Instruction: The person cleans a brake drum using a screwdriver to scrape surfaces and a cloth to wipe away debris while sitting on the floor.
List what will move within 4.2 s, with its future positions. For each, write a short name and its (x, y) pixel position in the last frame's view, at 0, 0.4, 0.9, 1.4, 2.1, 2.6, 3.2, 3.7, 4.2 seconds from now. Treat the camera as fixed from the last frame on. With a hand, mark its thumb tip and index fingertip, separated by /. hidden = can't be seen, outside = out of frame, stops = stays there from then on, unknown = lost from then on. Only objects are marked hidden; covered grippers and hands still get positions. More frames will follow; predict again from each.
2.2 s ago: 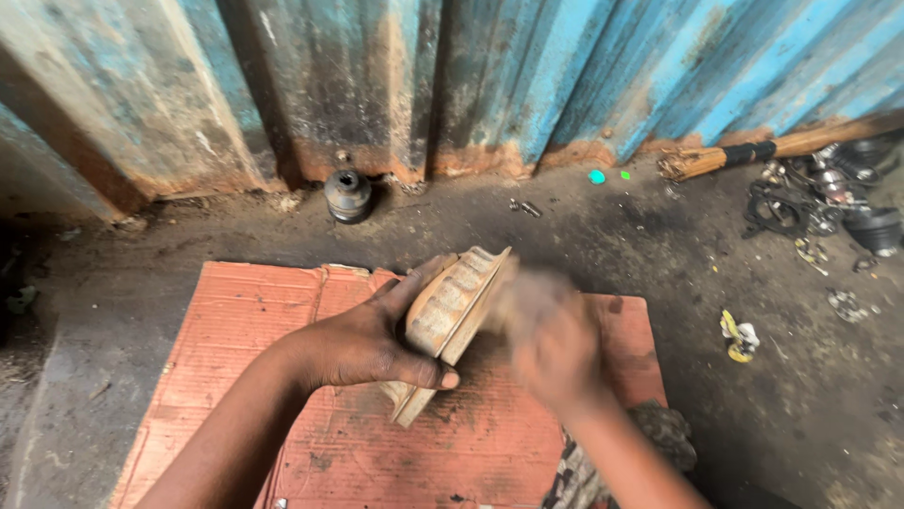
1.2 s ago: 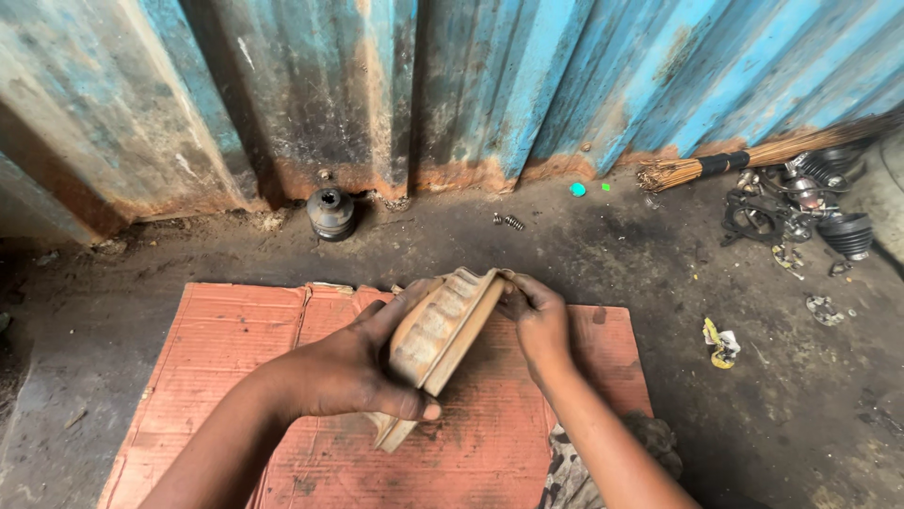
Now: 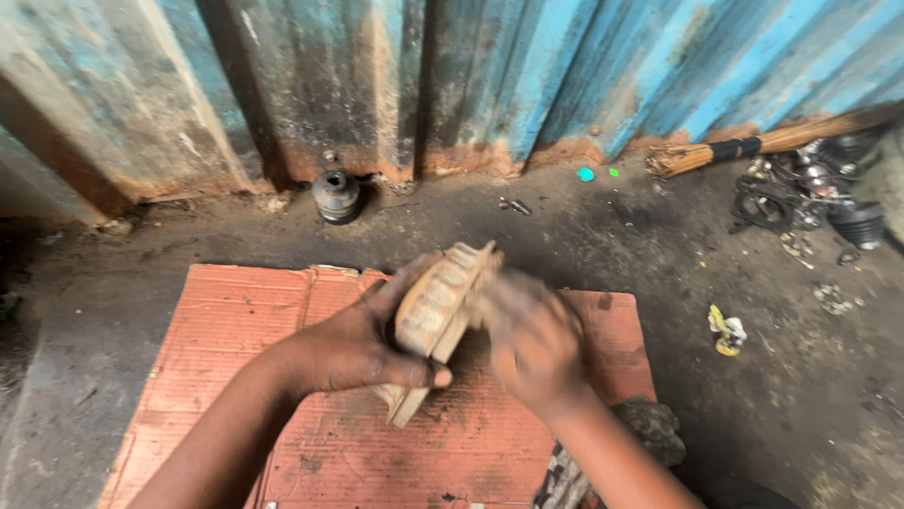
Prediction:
rusty brake drum: (439, 322) (447, 328) (434, 317) (443, 323) (431, 329) (442, 320) (427, 355) (440, 329) (466, 339)
folded piece of brown sandpaper: (483, 297) (515, 288) (477, 292) (516, 248) (492, 266) (484, 276) (490, 270) (483, 275) (526, 276)
left hand: (442, 387)/(427, 254) (438, 410)/(436, 263) (430, 379)/(428, 248) (435, 395)/(434, 253) (424, 383)/(416, 255) (444, 405)/(425, 249) (434, 422)/(433, 255) (468, 403)/(459, 244) (471, 283)/(480, 240)
right hand: (501, 313)/(486, 291) (507, 276)/(501, 265) (491, 309)/(470, 291) (519, 262)/(513, 249) (499, 283)/(488, 266) (501, 298)/(484, 280) (516, 290)/(496, 254) (512, 293)/(484, 274) (542, 304)/(524, 278)

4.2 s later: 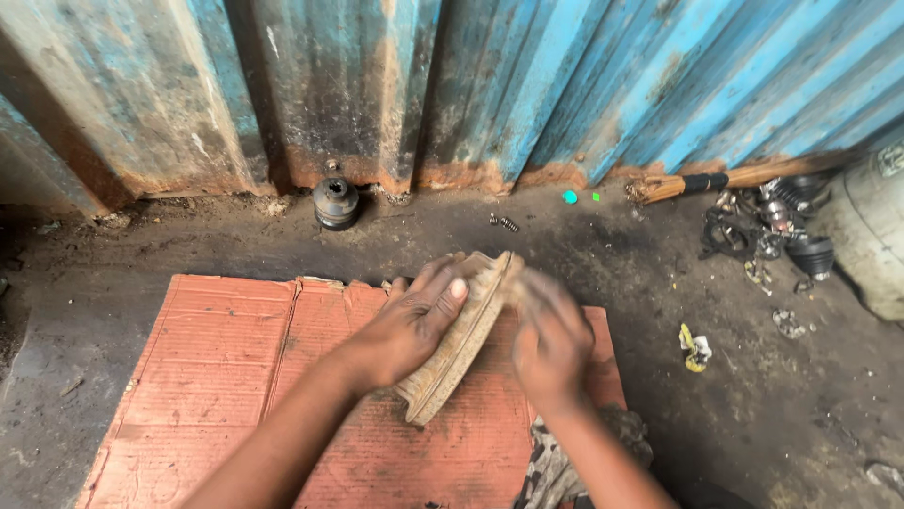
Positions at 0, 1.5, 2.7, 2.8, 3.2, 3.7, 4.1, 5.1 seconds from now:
folded piece of brown sandpaper: (516, 283) (528, 281) (523, 267) (524, 266) (524, 271) (476, 314) (502, 292) (496, 298)
left hand: (465, 287)/(474, 249) (481, 290)/(476, 260) (466, 282)/(464, 254) (466, 282)/(462, 254) (464, 281)/(461, 255) (452, 275)/(455, 254) (459, 280)/(459, 258) (448, 282)/(452, 259)
right hand: (529, 309)/(514, 284) (542, 297)/(533, 275) (528, 277)/(525, 261) (529, 282)/(523, 263) (538, 294)/(529, 264) (504, 321)/(489, 301) (525, 305)/(509, 282) (514, 321)/(497, 294)

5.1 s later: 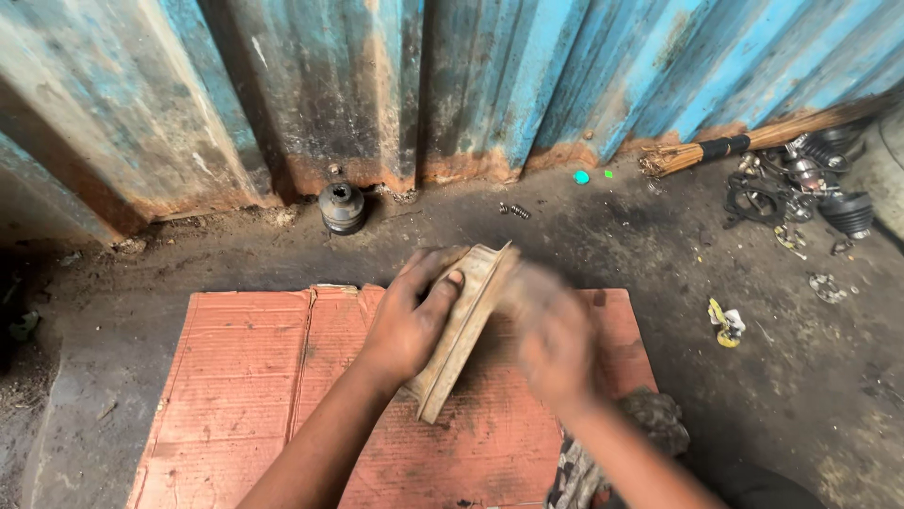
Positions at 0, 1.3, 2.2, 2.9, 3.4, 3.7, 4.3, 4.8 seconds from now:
rusty brake drum: (459, 331) (477, 335) (476, 335) (453, 335) (452, 331) (438, 323) (404, 349) (395, 347)
folded piece of brown sandpaper: (506, 290) (540, 256) (544, 258) (529, 269) (544, 261) (538, 262) (543, 268) (492, 276)
left hand: (456, 277)/(458, 253) (468, 291)/(448, 253) (476, 287)/(467, 257) (466, 282)/(452, 258) (464, 271)/(451, 249) (432, 255)/(416, 250) (396, 254)/(388, 259) (434, 280)/(404, 273)
right hand: (526, 312)/(507, 286) (553, 275)/(546, 256) (550, 264)/(542, 252) (530, 273)/(524, 266) (558, 256)/(549, 255) (558, 255)/(544, 251) (560, 259)/(547, 256) (498, 282)/(497, 267)

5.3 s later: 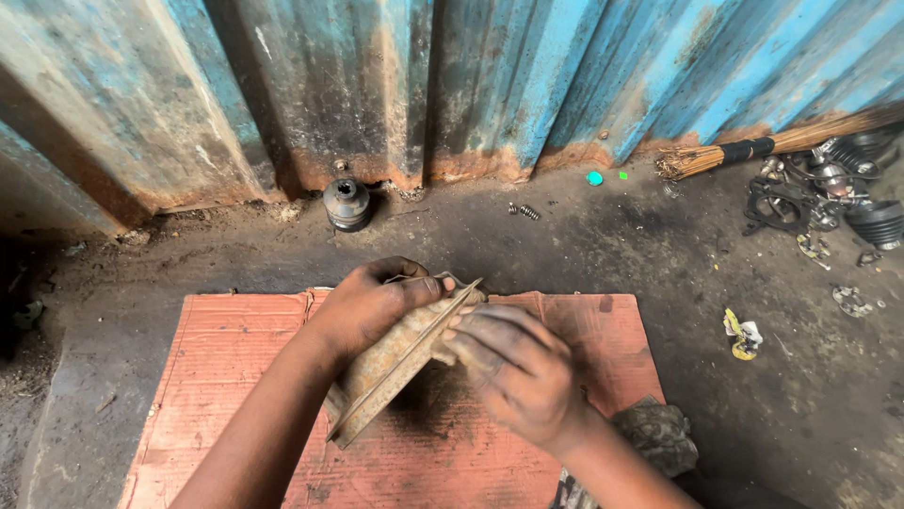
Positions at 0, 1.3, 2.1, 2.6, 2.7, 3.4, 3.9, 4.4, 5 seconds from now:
folded piece of brown sandpaper: (455, 334) (492, 294) (485, 300) (463, 313) (472, 301) (467, 335) (469, 335) (459, 331) (468, 307)
left hand: (445, 289)/(425, 286) (446, 288)/(436, 293) (430, 275)/(430, 283) (439, 275)/(430, 286) (442, 274)/(431, 289) (443, 275)/(432, 305) (452, 278)/(435, 297) (443, 274)/(432, 296) (437, 267)/(429, 291)
right hand: (463, 354)/(451, 333) (493, 314)/(491, 289) (484, 313)/(487, 302) (472, 315)/(462, 299) (494, 310)/(479, 291) (499, 332)/(477, 322) (500, 330)/(477, 317) (492, 339)/(471, 321) (496, 309)/(470, 289)

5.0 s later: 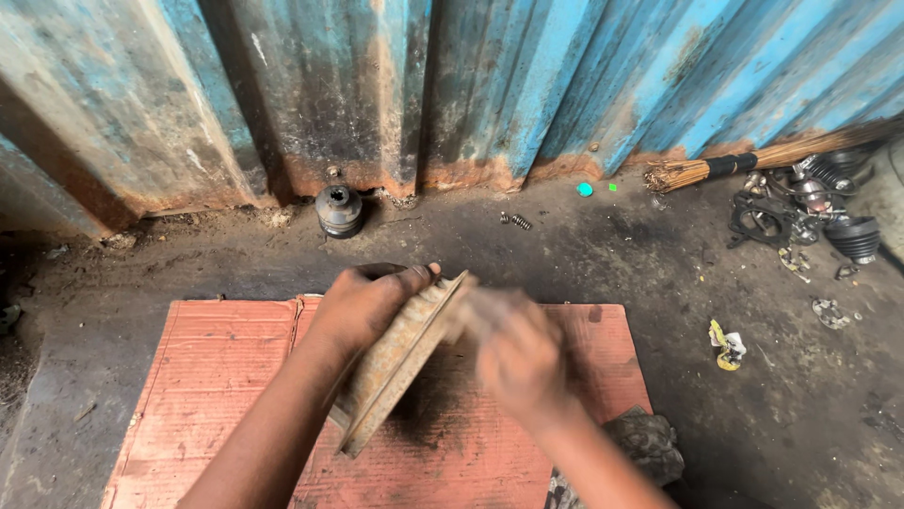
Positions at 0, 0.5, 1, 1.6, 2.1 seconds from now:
rusty brake drum: (400, 359) (399, 358) (414, 376) (412, 353) (416, 356)
folded piece of brown sandpaper: (459, 314) (430, 357) (492, 295) (482, 301) (491, 289)
left hand: (428, 273)/(420, 297) (419, 270)/(413, 296) (451, 320)/(398, 268) (443, 283)/(365, 258) (450, 280)/(342, 254)
right hand: (487, 316)/(461, 295) (449, 362)/(425, 345) (511, 305)/(492, 284) (489, 309)/(479, 295) (503, 301)/(493, 279)

